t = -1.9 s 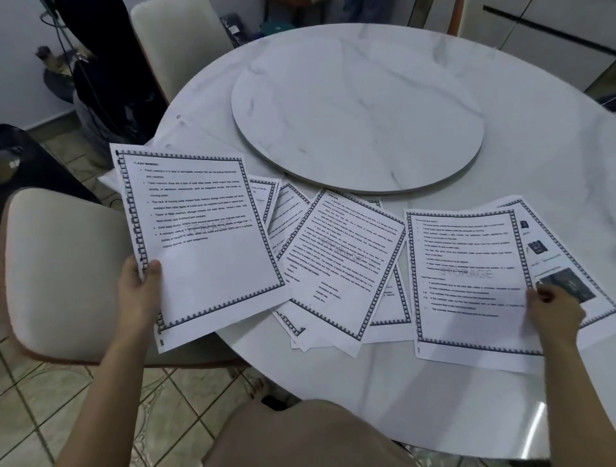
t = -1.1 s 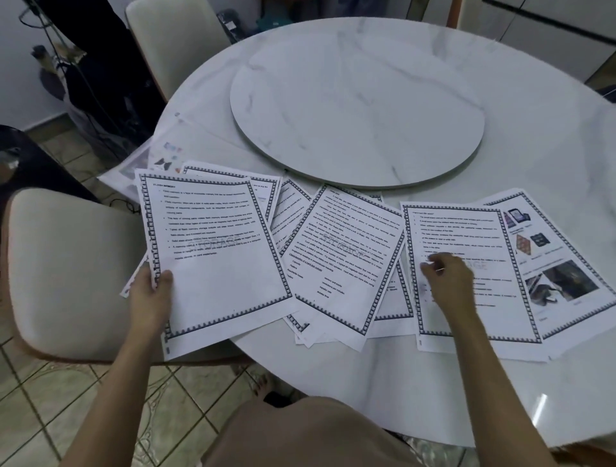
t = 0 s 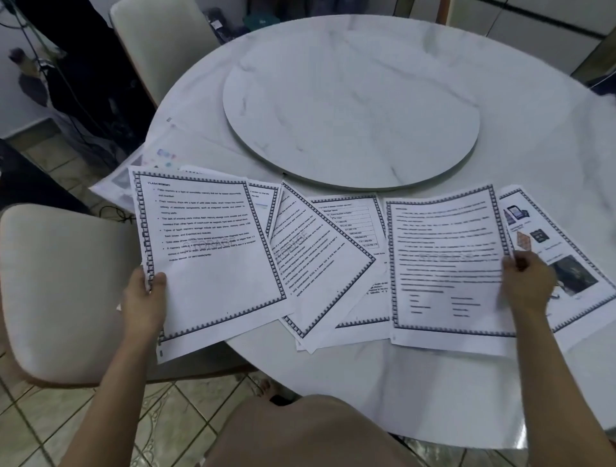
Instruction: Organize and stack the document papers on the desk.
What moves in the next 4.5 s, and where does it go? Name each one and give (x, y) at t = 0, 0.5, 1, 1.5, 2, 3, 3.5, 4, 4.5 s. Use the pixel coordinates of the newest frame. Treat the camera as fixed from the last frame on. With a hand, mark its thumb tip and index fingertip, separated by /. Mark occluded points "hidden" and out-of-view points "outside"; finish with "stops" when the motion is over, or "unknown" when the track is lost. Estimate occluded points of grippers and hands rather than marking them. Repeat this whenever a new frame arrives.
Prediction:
half-page text sheet on flash memory: (211, 257) (219, 262) (222, 271) (220, 273) (227, 275) hidden hidden hidden hidden
dense text sheet with two-column list: (449, 270) (470, 279) stops
full-page bulleted text sheet: (313, 262) (313, 262) (316, 261) (315, 261) (357, 256) (285, 274) (286, 279) (260, 281) (260, 283)
left hand: (158, 273)/(161, 268) (168, 280)/(173, 274) (171, 287)/(176, 287) (167, 290)/(170, 281) (175, 291)/(179, 282) (244, 291)/(243, 282) (243, 295)/(243, 286) (213, 288)/(211, 276) (215, 297)/(211, 283)
right hand: (510, 258)/(513, 256) (406, 246)/(416, 236) (347, 270)/(366, 245) (348, 266)/(356, 254) (419, 245)/(418, 235) (345, 294)/(344, 291) (411, 284)/(408, 275) (497, 299)/(513, 292) (521, 306)/(533, 299)

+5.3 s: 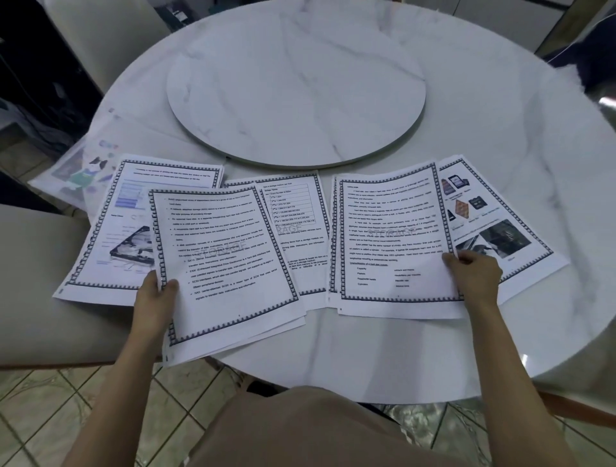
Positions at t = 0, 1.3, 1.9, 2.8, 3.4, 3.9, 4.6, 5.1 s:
text sheet with two bullet lists: hidden (399, 285) (399, 285) (397, 232) (407, 201) (270, 241) (223, 271) (205, 259)
dense text sheet with two-column list: (397, 243) (412, 200) (335, 221) (305, 245) (305, 245) (305, 245) (305, 245) (301, 239)
full-page bulleted text sheet: (225, 268) (229, 272) (169, 264) (215, 269) (213, 271) (185, 279) hidden hidden
left hand: (170, 280)/(170, 266) (174, 284)/(178, 272) (116, 286)/(120, 273) (162, 284)/(167, 271) (158, 286)/(162, 273) (162, 284)/(168, 273) (168, 281)/(166, 268) (147, 275)/(147, 260)
right hand: (449, 252)/(451, 253) (454, 227)/(447, 227) (385, 237)/(385, 251) (430, 255)/(458, 251) (464, 222)/(463, 221) (323, 246)/(319, 250) (299, 258)/(322, 237) (322, 234)/(323, 238)

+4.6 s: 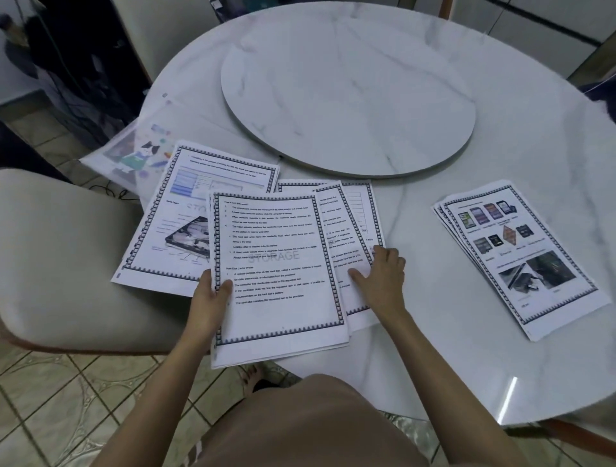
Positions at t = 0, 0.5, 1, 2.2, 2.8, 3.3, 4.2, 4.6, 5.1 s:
text sheet with two bullet lists: (274, 272) (259, 259) (223, 252) (145, 173) (95, 139) (109, 139) (196, 182) (232, 221) (253, 260)
dense text sheet with two-column list: (345, 248) (348, 247) (438, 242) (446, 256) stops
sheet with hard disk diagram: (185, 218) (185, 218) (185, 218) (185, 218) (224, 234) (277, 212) (384, 204) (412, 194) (354, 235)
text sheet headed Storage: hidden hidden hidden hidden (212, 282) (267, 288) (332, 211) stops
left hand: (228, 277)/(222, 263) (209, 270)/(206, 254) (174, 268)/(169, 260) (108, 200)/(101, 191) (49, 166)/(47, 158) (67, 164)/(68, 155) (152, 196)/(158, 187) (188, 234)/(187, 226) (220, 269)/(221, 263)
right hand: (353, 267)/(375, 248) (380, 246)/(378, 250) (488, 258)/(487, 266) (345, 229)/(346, 222) (253, 220)/(259, 223) (327, 205)/(325, 209) (442, 214)/(441, 210) (462, 217)/(465, 214) (407, 235)/(406, 231)

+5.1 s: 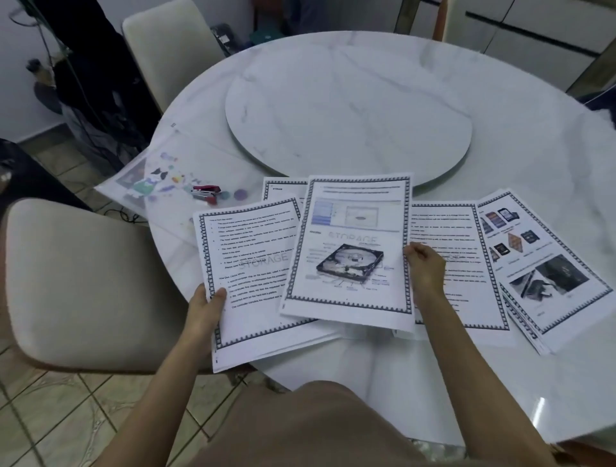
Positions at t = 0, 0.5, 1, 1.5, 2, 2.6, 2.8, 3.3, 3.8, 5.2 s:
dense text sheet with two-column list: (457, 270) (457, 270) (457, 270) (451, 268) (470, 253) (377, 251) (325, 261) (249, 276) (163, 250) (206, 261)
sheet with hard disk diagram: (352, 250) (278, 292) (275, 295) (278, 291) (284, 294) (274, 295) (248, 294) hidden hidden hidden
text sheet headed Storage: (287, 191) (287, 191) (287, 191) (287, 191) (287, 191) (287, 191) (287, 191) (287, 191) (308, 242) (384, 269)
sheet with a printed table: (309, 324) (309, 324) (309, 324) (309, 324) (309, 324) (309, 324) (309, 324) (309, 324) (309, 324) (377, 359)
left hand: (222, 287)/(224, 281) (228, 284)/(230, 280) (228, 287)/(230, 281) (233, 283)/(231, 277) (238, 282)/(236, 275) (241, 280)/(241, 277) (243, 277)/(246, 276) (209, 274)/(209, 261) (120, 257)/(114, 252) (166, 260)/(161, 255)
right hand: (406, 249)/(405, 245) (324, 260)/(324, 257) (451, 261)/(458, 259) (489, 272)/(493, 274) (513, 256)/(512, 252) (430, 259)/(429, 256) (380, 267)/(377, 266) (356, 261)/(360, 259) (352, 246)/(362, 241) (435, 263)/(432, 263)

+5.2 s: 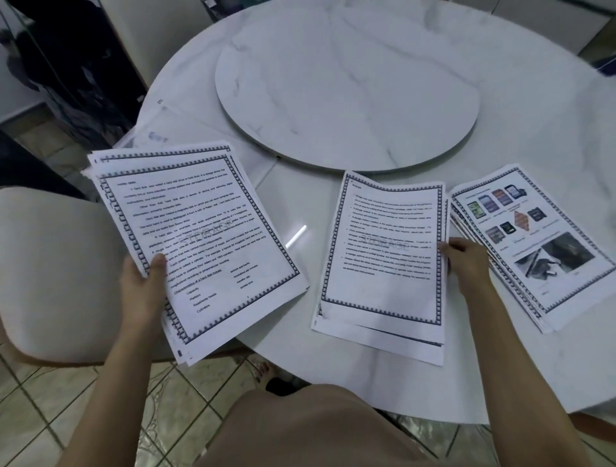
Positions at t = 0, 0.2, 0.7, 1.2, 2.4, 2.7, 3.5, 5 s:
dense text sheet with two-column list: (202, 250) (217, 255) (260, 258) hidden (253, 273) hidden hidden hidden
text sheet headed Storage: (387, 252) (385, 255) (394, 237) (394, 237) (394, 237) (394, 237) (400, 255) (300, 268)
sheet with a printed table: (380, 342) (410, 345) (473, 223) hidden (352, 210) (302, 275) (290, 283) hidden
left hand: (160, 250)/(155, 243) (174, 252)/(168, 244) (213, 254)/(209, 243) unknown
right hand: (439, 244)/(437, 244) (435, 235)/(456, 251) (515, 174)/(513, 182) unknown

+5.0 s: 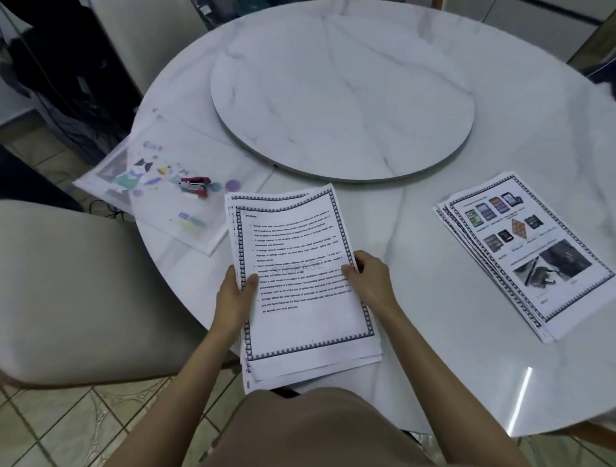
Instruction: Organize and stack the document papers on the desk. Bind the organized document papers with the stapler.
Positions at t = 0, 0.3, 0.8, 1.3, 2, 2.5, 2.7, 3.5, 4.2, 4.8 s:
text sheet headed Storage: (298, 279) (303, 267) (346, 184) (352, 209) (349, 211) (345, 213) (340, 225) (338, 282) stops
small red stapler: (195, 186) (195, 186) (195, 186) (195, 186) (195, 186) (195, 186) (195, 186) (195, 186) (189, 182) (211, 168)
left hand: (255, 272)/(251, 260) (261, 259)/(256, 239) (284, 199)/(257, 165) (288, 222)/(285, 200) (291, 233)/(289, 215) (287, 239)/(288, 223) (282, 237)/(285, 238) (280, 282)/(271, 266) (198, 263)/(201, 249) (211, 246)/(218, 233)
right hand: (347, 266)/(345, 266) (352, 250)/(356, 245) (400, 208)/(404, 199) (410, 223)/(414, 211) (397, 235)/(397, 222) (392, 240)/(392, 231) (400, 240)/(402, 231) (392, 268)/(395, 251) (197, 191)/(200, 168) (215, 181)/(216, 176)

